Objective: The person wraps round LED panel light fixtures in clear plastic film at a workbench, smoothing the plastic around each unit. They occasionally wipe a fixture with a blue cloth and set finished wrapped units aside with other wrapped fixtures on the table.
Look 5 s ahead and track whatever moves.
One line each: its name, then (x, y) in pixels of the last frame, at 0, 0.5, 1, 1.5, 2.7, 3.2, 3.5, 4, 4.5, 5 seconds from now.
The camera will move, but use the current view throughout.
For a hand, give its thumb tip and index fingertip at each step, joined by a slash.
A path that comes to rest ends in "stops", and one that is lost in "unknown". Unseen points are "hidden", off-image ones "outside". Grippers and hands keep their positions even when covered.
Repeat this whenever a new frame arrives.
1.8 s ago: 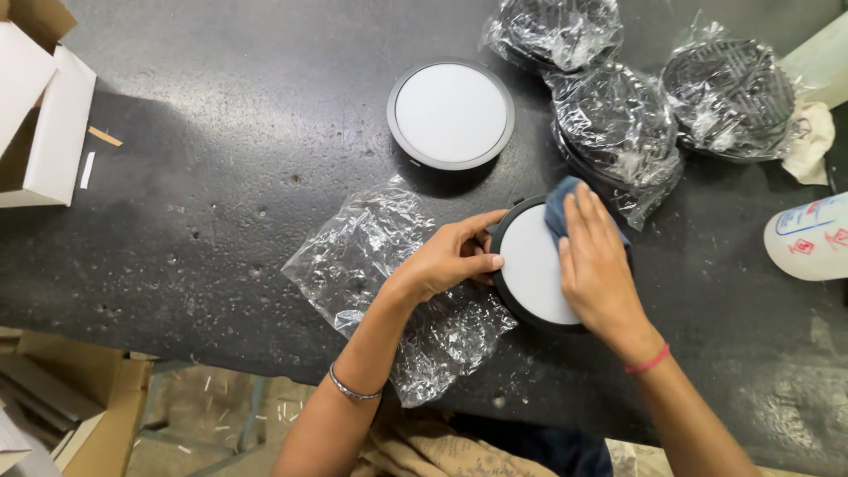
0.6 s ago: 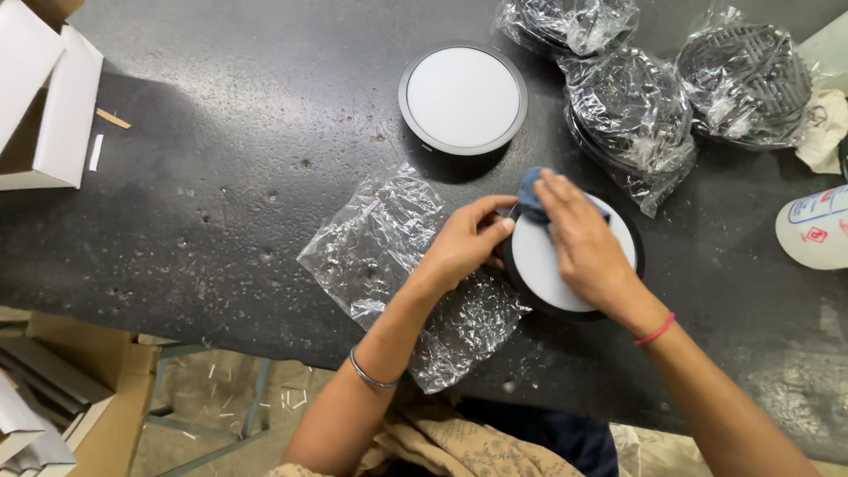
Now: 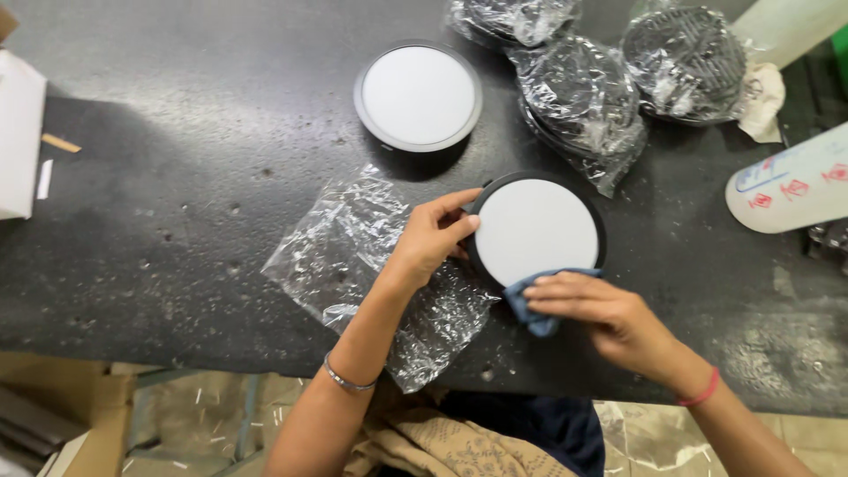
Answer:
round black-rimmed white LED light: (537, 235) (536, 237) (535, 238) (652, 280) (727, 274) stops
round black-rimmed white LED light: (417, 95) (417, 95) (417, 95) (417, 95) (499, 219) (505, 213) (504, 216) stops
blue cloth: (534, 302) (493, 194) (571, 238) (529, 257) (532, 183) (464, 180) (447, 264) (518, 170) (444, 261) (535, 181)
left hand: (478, 221)/(482, 195) (471, 217)/(478, 192) (471, 213)/(477, 192) (506, 213)/(515, 198) (447, 197)/(451, 170) (433, 166)/(457, 174) (455, 180)/(461, 171) (453, 184)/(457, 173) (450, 183)/(460, 169) (444, 189)/(454, 172)
right hand: (586, 314)/(533, 297) (515, 226)/(495, 187) (601, 268)/(575, 232) (553, 294)/(526, 255) (539, 209)/(542, 170) (482, 203)/(466, 166) (491, 272)/(441, 264) (522, 199)/(524, 153) (487, 277)/(439, 258) (544, 207)/(542, 160)

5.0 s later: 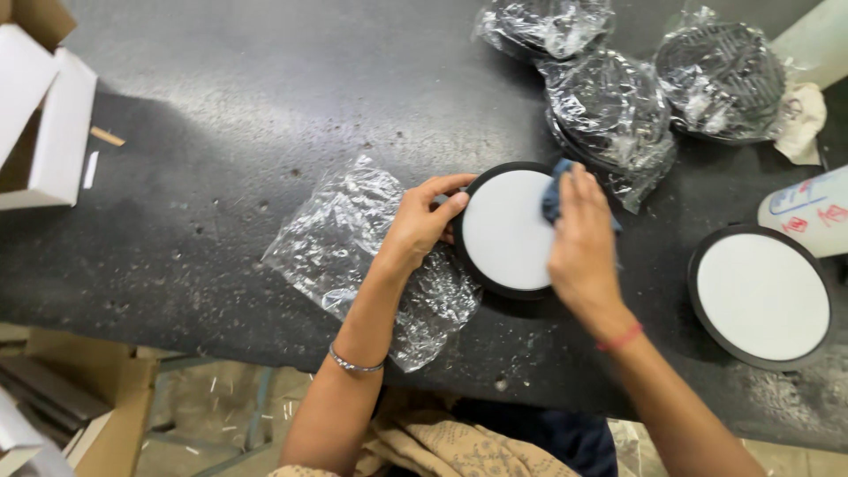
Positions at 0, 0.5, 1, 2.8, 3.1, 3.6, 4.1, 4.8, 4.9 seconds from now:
round black-rimmed white LED light: (521, 229) (522, 228) (513, 216) (559, 249) (559, 249) (524, 230) (527, 294) (496, 328) (492, 315)
blue cloth: (558, 193) (497, 282) (703, 320) hidden hidden hidden hidden hidden hidden
clear plastic bag: (363, 257) (363, 257) (363, 257) (373, 248) (351, 232) (330, 227) (363, 216) (435, 207) (440, 198)
left hand: (466, 196)/(476, 180) (459, 197)/(468, 182) (439, 198)/(442, 180) (409, 297)/(414, 298) (387, 283)/(409, 245) (367, 266)/(406, 209) (414, 271)/(450, 201) (473, 313)/(530, 289) (453, 304)/(512, 279)
right hand: (566, 220)/(567, 173) (518, 311)/(482, 276) (737, 375)/(718, 318) (742, 460)/(736, 442) (756, 453)/(748, 427) (553, 199)/(565, 178) (592, 276)/(601, 277) (543, 307)/(520, 240) (545, 297)/(526, 243)

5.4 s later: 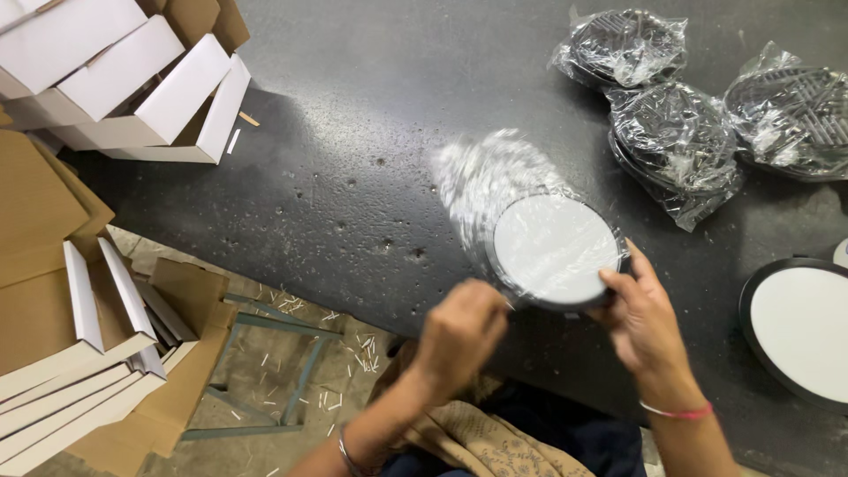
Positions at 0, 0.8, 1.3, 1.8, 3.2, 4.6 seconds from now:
round black-rimmed white LED light: (555, 249) (502, 254) (527, 238) (513, 215) (560, 331) (560, 415)
clear plastic bag: (513, 205) (476, 210) (514, 218) (523, 225) (601, 302) (574, 388)
left hand: (504, 307)/(500, 305) (547, 259)/(560, 232) (543, 289)/(557, 272) (547, 310)/(569, 290) (499, 269)/(504, 272) (554, 384)/(557, 354)
right hand: (604, 275)/(609, 239) (566, 278)/(554, 257) (579, 277)/(575, 250) (566, 231)/(564, 212) (589, 339)/(600, 292) (599, 363)/(574, 348)

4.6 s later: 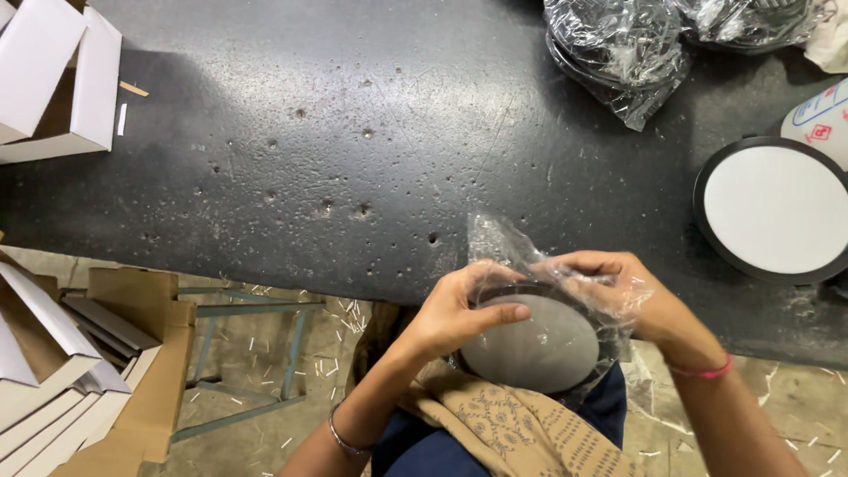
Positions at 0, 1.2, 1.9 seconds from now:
round black-rimmed white LED light: (533, 341) (557, 357) (541, 350)
clear plastic bag: (543, 311) (569, 330) (551, 338)
left hand: (522, 313)/(522, 282) (568, 295)/(566, 271) (546, 289)/(555, 272)
right hand: (564, 282)/(540, 272) (555, 298)/(535, 286) (552, 293)/(533, 294)

